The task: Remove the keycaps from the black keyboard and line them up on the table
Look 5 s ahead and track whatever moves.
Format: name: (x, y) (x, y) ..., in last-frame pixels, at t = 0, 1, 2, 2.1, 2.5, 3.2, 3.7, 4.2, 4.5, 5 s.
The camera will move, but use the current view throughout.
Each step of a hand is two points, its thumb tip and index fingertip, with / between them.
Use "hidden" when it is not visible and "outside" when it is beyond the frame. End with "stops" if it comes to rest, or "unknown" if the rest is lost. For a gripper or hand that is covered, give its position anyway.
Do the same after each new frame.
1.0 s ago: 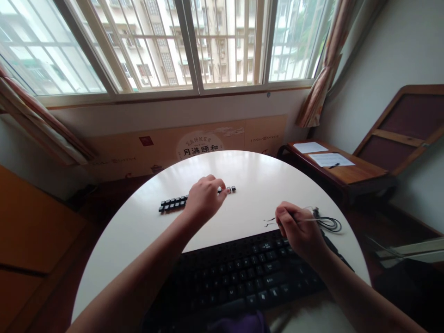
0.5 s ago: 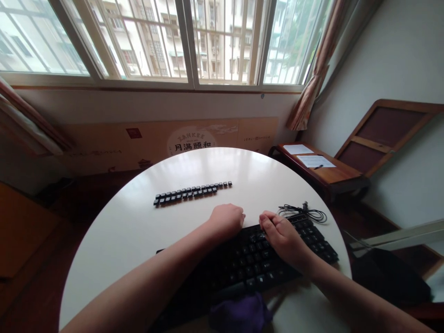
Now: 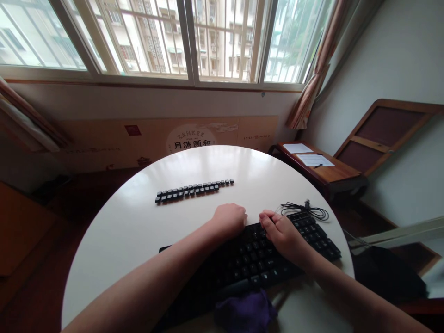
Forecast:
wire keycap puller: (273, 224) (291, 222) (297, 221) (297, 221) (298, 222) (287, 216) (283, 224) (292, 214) (302, 213) (312, 210)
small black keycap: hidden (266, 218) (223, 188) stops
wide black keycap: hidden hidden hidden hidden hidden hidden hidden (283, 219) (277, 212) (246, 189)
left hand: (247, 216)/(241, 222) (264, 223)/(270, 217) (222, 191)/(227, 188) (222, 190)/(226, 188) (221, 188)/(223, 186) (256, 212)/(260, 212) (256, 210)/(259, 211) (275, 207)/(275, 208) (277, 217)/(279, 213) (247, 190)/(249, 187)
right hand: (260, 215)/(263, 230) (280, 214)/(278, 227) (284, 213)/(287, 227) (284, 214)/(287, 227) (284, 214)/(289, 228) (275, 205)/(279, 221) (271, 219)/(269, 231) (286, 200)/(284, 216) (293, 202)/(291, 216) (303, 201)/(302, 216)

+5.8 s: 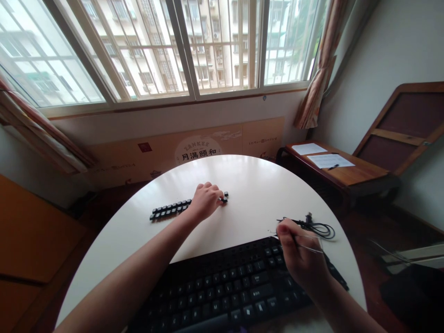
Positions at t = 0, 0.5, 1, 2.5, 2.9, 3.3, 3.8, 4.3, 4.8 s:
wire keycap puller: (294, 240) (295, 240) (287, 233) (284, 262) (285, 233) (268, 227) hidden hidden hidden
small black keycap: hidden hidden hidden (256, 247) (255, 236) (246, 226) (236, 199) (229, 198) (228, 198)
left hand: (221, 201)/(222, 201) (221, 198)/(220, 197) (250, 260)/(247, 255) (256, 247)/(258, 246) (254, 237)/(257, 240) (247, 228)/(251, 232) (244, 244)/(245, 247) stops
right hand: (281, 229)/(283, 247) (282, 227)/(285, 246) (273, 224)/(281, 242) (268, 253)/(272, 266) (292, 218)/(280, 236) (247, 234)/(243, 225) (237, 203)/(234, 201) (231, 201)/(228, 197) (229, 200)/(227, 194)

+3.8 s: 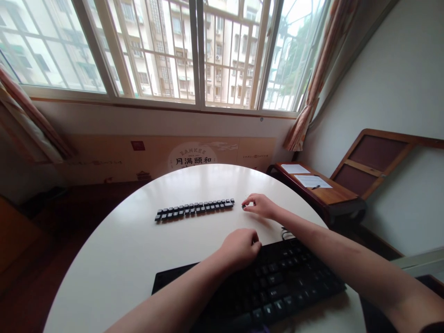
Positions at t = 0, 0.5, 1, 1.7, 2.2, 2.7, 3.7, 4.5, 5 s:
small black keycap: hidden hidden hidden hidden hidden hidden (268, 233) (243, 202) (241, 203)
left hand: (259, 245)/(258, 250) (259, 246)/(256, 251) (260, 247)/(257, 251) (261, 245)/(258, 247) (261, 245)/(258, 247) (261, 245)/(258, 247) (269, 234)/(268, 241) (260, 242)/(256, 244) (261, 243)/(256, 243)
right hand: (245, 209)/(242, 207) (239, 207)/(235, 203) (239, 205)/(236, 199) (302, 218)/(305, 236) (290, 223)/(298, 241) (301, 226)/(306, 246) (292, 233)/(287, 242) (244, 205)/(241, 203) (240, 205)/(237, 203)

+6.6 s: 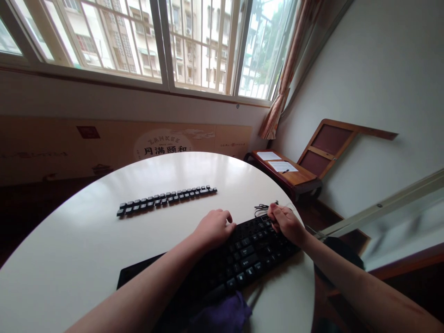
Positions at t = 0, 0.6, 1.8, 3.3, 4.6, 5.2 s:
wire keycap puller: (277, 217) (268, 221) hidden (287, 204) (285, 211) (285, 217)
small black keycap: hidden (243, 219) (231, 201) (219, 189) stops
left hand: (234, 225)/(231, 226) (242, 219)/(241, 226) (230, 213)/(228, 215) (235, 223)/(230, 227) (238, 230)/(235, 229) (238, 230)/(235, 230)
right hand: (271, 204)/(275, 221) (260, 213)/(262, 230) (233, 204)/(230, 202) (279, 191)/(279, 202) (278, 197)/(279, 212) (280, 205)/(281, 220)

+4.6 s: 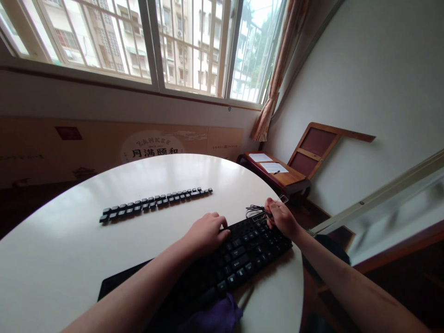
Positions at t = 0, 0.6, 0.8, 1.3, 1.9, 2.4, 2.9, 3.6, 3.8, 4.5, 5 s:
wire keycap puller: (275, 211) (275, 217) (279, 210) (259, 225) hidden hidden hidden (277, 206) (275, 209) (275, 217) (282, 199)
small black keycap: hidden hidden hidden (235, 221) (228, 214) (215, 190) stops
left hand: (228, 232)/(226, 232) (229, 232)/(226, 232) (229, 231)/(226, 231) (235, 221)/(233, 230) (230, 213)/(234, 217) (226, 223)/(225, 227) (227, 224)/(225, 228) (228, 225)/(226, 229) (227, 226)/(227, 230) (228, 227)/(227, 230) (231, 220)/(230, 227)
right hand: (268, 197)/(269, 212) (269, 205)/(271, 220) (277, 197)/(276, 212) (255, 223)/(251, 234) (231, 217)/(225, 213) (217, 192)/(214, 191) (216, 194)/(213, 191) (268, 193)/(270, 204) (269, 194)/(273, 208) (269, 205)/(272, 219) (278, 185)/(277, 201)

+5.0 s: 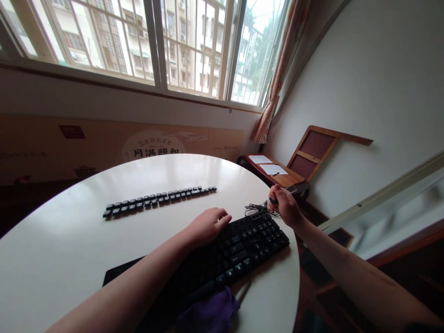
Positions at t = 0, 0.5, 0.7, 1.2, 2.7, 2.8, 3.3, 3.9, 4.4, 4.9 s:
wire keycap puller: (280, 197) (255, 196) hidden hidden (280, 207) (279, 205) (273, 202) (279, 209) (275, 199) (249, 206)
small black keycap: (264, 204) (244, 197) (237, 195) (222, 189) (218, 188) stops
small black keycap: hidden hidden hidden hidden hidden hidden hidden hidden (260, 208) (230, 211)
left hand: (230, 217)/(229, 224) (226, 206)/(224, 215) (227, 207)/(224, 215) (221, 207)/(222, 214) (226, 215)/(225, 214) (226, 215)/(225, 214) (227, 215)/(225, 213) (226, 217)/(225, 219) (230, 214)/(228, 219) (231, 211)/(230, 217)
right hand: (275, 184)/(275, 199) (250, 187)/(248, 203) (238, 199)/(228, 200) (223, 194)/(222, 191) (273, 196)/(273, 208) (273, 194)/(275, 207) (264, 191)/(268, 204) (274, 199)/(275, 213) (272, 187)/(271, 203) (250, 193)/(246, 213)

